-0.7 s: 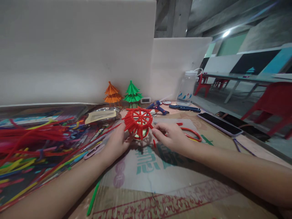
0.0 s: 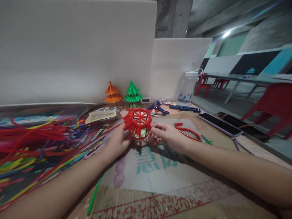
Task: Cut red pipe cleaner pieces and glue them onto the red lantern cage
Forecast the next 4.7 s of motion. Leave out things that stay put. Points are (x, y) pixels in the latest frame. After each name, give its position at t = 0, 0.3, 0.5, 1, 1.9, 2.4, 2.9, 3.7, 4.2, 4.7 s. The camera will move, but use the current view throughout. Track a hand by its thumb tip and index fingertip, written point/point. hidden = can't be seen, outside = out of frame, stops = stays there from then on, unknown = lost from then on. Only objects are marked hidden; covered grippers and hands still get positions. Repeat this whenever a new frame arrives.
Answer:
red pipe cleaner lantern cage: (139, 125) (140, 125) (140, 125) (140, 125) (139, 125) (139, 125) (138, 124) (137, 124) (133, 121) (133, 121)
blue hot glue gun: (156, 106) (156, 106) (156, 106) (156, 106) (156, 106) (156, 106) (156, 106) (155, 107) (172, 107) hidden
left hand: (134, 134)/(137, 124) (134, 134)/(137, 125) (134, 134)/(137, 124) (134, 134)/(137, 126) (134, 133)/(138, 126) (135, 134)/(139, 126) (134, 133)/(135, 124) (137, 132)/(136, 125) (131, 129)/(132, 119) (132, 130)/(132, 123)
right hand: (149, 129)/(150, 131) (147, 130)/(152, 133) (147, 129)/(151, 133) (147, 128)/(150, 133) (148, 126)/(152, 134) (147, 128)/(151, 134) (154, 117)/(156, 122) (154, 113)/(158, 112) (164, 113)/(161, 114) unknown

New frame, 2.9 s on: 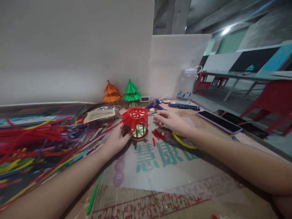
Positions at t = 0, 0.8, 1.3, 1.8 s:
red pipe cleaner lantern cage: (137, 123) (136, 123) (132, 120) (132, 120)
blue hot glue gun: (155, 105) (154, 105) (171, 105) hidden
left hand: (133, 132)/(135, 123) (136, 131)/(135, 123) (130, 128)/(131, 118) (131, 129)/(131, 122)
right hand: (153, 116)/(155, 120) (154, 112)/(157, 110) (163, 111)/(160, 112) unknown

